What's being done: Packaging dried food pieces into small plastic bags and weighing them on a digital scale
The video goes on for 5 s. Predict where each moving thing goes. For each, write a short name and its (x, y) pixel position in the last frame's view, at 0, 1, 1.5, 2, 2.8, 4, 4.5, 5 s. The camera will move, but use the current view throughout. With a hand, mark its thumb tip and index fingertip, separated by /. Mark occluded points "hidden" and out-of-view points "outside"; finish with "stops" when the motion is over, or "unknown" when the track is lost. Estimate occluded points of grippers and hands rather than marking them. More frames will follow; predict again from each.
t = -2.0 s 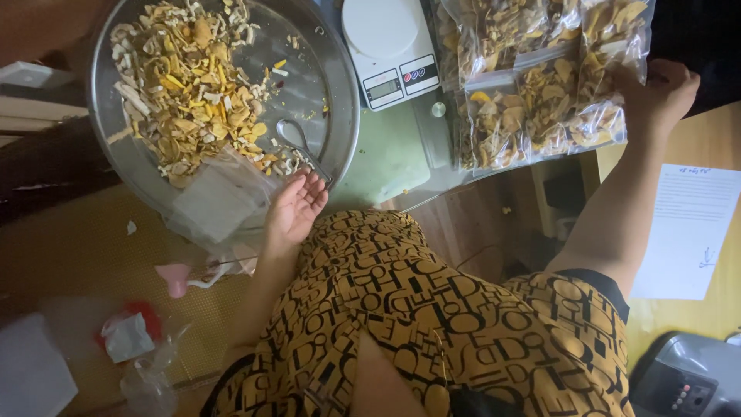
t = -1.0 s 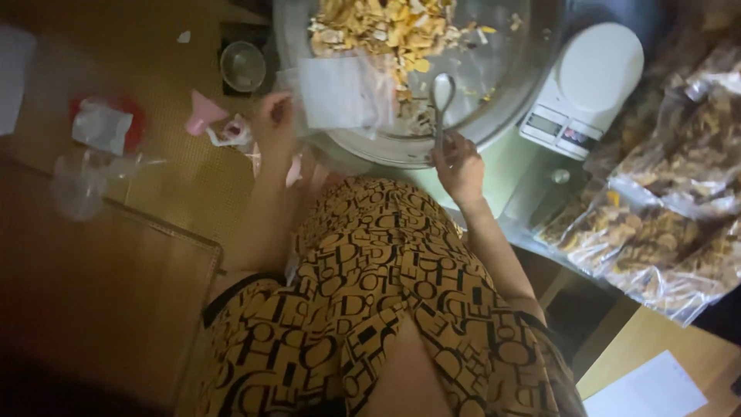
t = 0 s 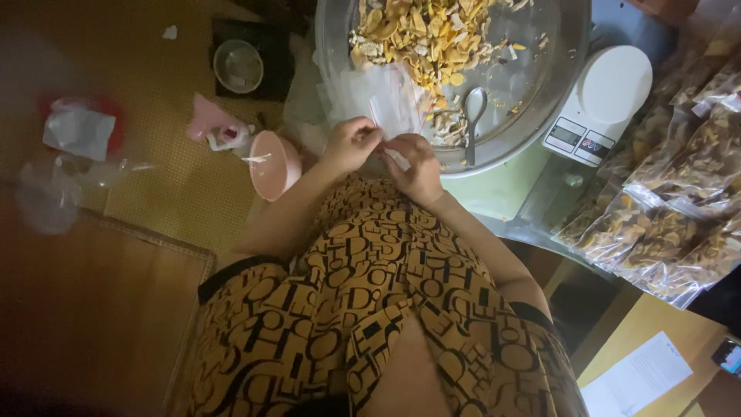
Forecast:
metal spoon: (472, 119) (472, 119) (472, 119) (472, 119) (472, 119) (507, 72) (462, 72) (456, 97)
small clear zip bag: (384, 130) (400, 143) (404, 136) (407, 133) (418, 138) (375, 114) (388, 103) (397, 105)
left hand: (380, 134)/(377, 132) (410, 148)/(392, 156) (392, 148)/(384, 161) (375, 137)/(384, 123) (393, 140)/(411, 125) (359, 97)/(369, 84) (371, 89)/(379, 77) (391, 86)/(399, 74)
right hand: (385, 153)/(386, 142) (402, 156)/(401, 148) (434, 134)/(436, 129) (431, 138)/(431, 134) (435, 142)/(432, 138) (520, 99)/(520, 90) (490, 85)/(485, 82) (494, 110)/(487, 102)

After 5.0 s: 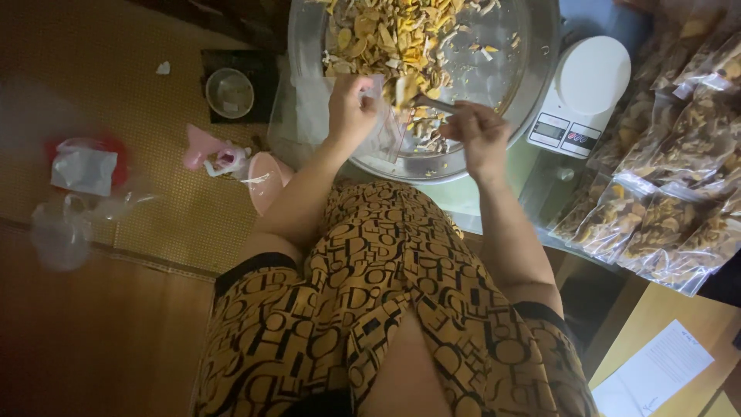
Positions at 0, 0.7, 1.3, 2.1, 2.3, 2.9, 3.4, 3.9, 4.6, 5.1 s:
metal spoon: (428, 102) (517, 51) (454, 54) (417, 102) (387, 114) (472, 59) (410, 100) (431, 96) (475, 112) (424, 110)
small clear zip bag: (373, 116) (322, 124) (337, 130) (374, 122) (375, 120) (347, 127) (346, 127) (363, 119) (331, 119) (326, 121)
left hand: (366, 99)/(370, 86) (308, 105)/(304, 90) (319, 119)/(318, 102) (374, 98)/(371, 89) (378, 99)/(374, 92) (337, 113)/(334, 100) (332, 115)/(330, 101) (359, 99)/(354, 89) (323, 107)/(319, 93) (310, 117)/(309, 95)
right hand: (464, 110)/(457, 104) (533, 80)/(531, 68) (472, 68)/(467, 64) (449, 106)/(444, 103) (416, 138)/(406, 125) (487, 88)/(488, 76) (434, 96)/(428, 91) (463, 101)/(456, 95) (493, 132)/(490, 126) (447, 118)/(444, 112)

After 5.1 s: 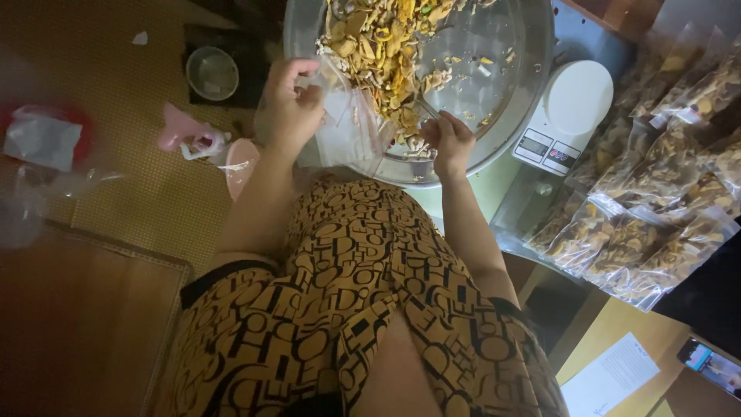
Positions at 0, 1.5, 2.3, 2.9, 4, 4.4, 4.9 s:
metal spoon: (424, 107) (438, 158) (446, 77) (411, 85) (439, 85) (472, 70) (511, 45)
small clear zip bag: (329, 98) (338, 85) (364, 88) (386, 86) (359, 80) (394, 75) (382, 67)
left hand: (311, 92)/(315, 68) (329, 75)/(329, 49) (356, 76)/(358, 55) (382, 71)/(388, 56) (346, 73)/(346, 45) (380, 62)/(387, 45) (365, 55)/(364, 28)
right hand: (444, 118)/(441, 112) (472, 147)/(469, 151) (474, 88)/(470, 80) (435, 118)/(430, 99) (465, 96)/(458, 90) (507, 88)/(503, 78) (529, 87)/(533, 65)

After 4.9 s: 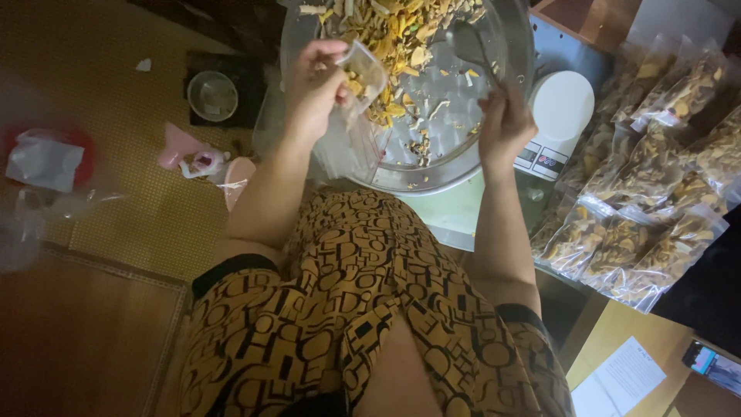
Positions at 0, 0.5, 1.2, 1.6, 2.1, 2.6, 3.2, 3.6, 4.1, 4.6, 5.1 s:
metal spoon: (479, 58) (429, 72) (432, 92) (427, 94) (468, 65) (409, 93) (408, 100) (429, 93) (447, 109) (404, 152) (405, 136)
small clear zip bag: (359, 83) (319, 87) (342, 95) (369, 105) (334, 92) (297, 86) (320, 92) (361, 93) (359, 108) (372, 115) (387, 128)
left hand: (342, 73)/(339, 48) (300, 83)/(295, 58) (328, 84)/(330, 64) (360, 86)/(362, 72) (317, 82)/(315, 59) (271, 83)/(266, 59) (306, 85)/(306, 66) (352, 83)/(353, 67) (347, 69)/(348, 63) (355, 104)/(358, 74) (404, 163)/(419, 106)
right hand: (500, 96)/(501, 76) (442, 98)/(440, 89) (457, 101)/(450, 98) (461, 92)/(455, 87) (504, 88)/(500, 80) (430, 111)/(427, 102) (438, 104)/(433, 100) (474, 104)/(468, 97) (473, 135)/(469, 130) (424, 165)/(430, 154) (402, 135)/(393, 136)

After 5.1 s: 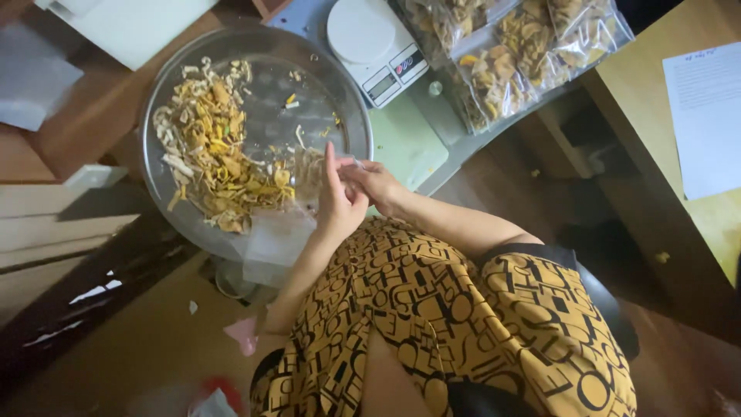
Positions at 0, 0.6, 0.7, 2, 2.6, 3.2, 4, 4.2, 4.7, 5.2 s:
metal spoon: (354, 158) (327, 158) stops
small clear zip bag: (315, 180) (433, 33) (442, 27) (425, 31) (425, 31) (429, 93) (424, 151) (427, 162) (427, 167) (426, 170)
left hand: (359, 185)/(323, 143) (343, 192)/(335, 168) (346, 191)/(337, 170) (365, 198)/(359, 183) (364, 197)/(359, 183) (359, 169)/(349, 157) (395, 163)/(404, 137) (398, 167)/(402, 138) (391, 172)/(402, 161) (417, 164)/(414, 156)
right hand: (341, 165)/(337, 170) (462, 46)/(453, 36) (469, 40)/(457, 35) (442, 90)/(445, 73) (441, 86)/(434, 98) (451, 70)/(449, 75) (464, 131)/(465, 125) (460, 135)/(461, 129) (455, 134)/(455, 137) (431, 153)/(434, 151)

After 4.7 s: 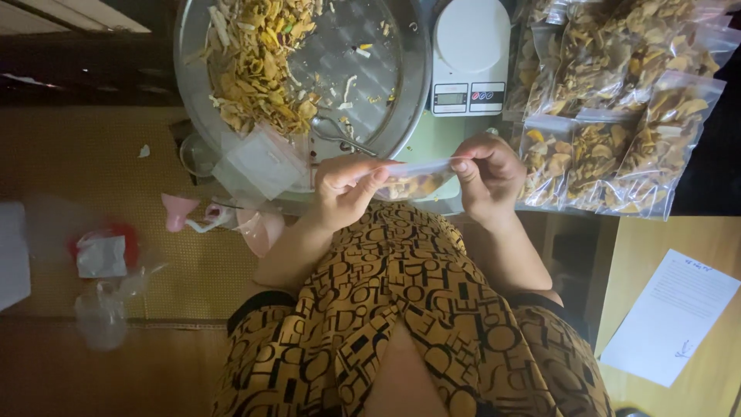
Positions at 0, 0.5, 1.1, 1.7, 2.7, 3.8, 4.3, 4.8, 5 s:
small clear zip bag: (417, 182) (419, 182) (553, 110) outside outside outside outside stops
zip bag of dried food pieces: (604, 52) (604, 52) (604, 52) outside outside outside outside outside outside
left hand: (379, 176)/(392, 169) (411, 172)/(411, 164) (481, 82)/(489, 71) (665, 17)/outside outside outside outside outside outside
right hand: (455, 158)/(455, 161) (427, 167)/(431, 166) (556, 143)/(564, 123) outside outside outside (708, 106)/(689, 101) (646, 154)/(638, 141) (633, 152)/(620, 146)

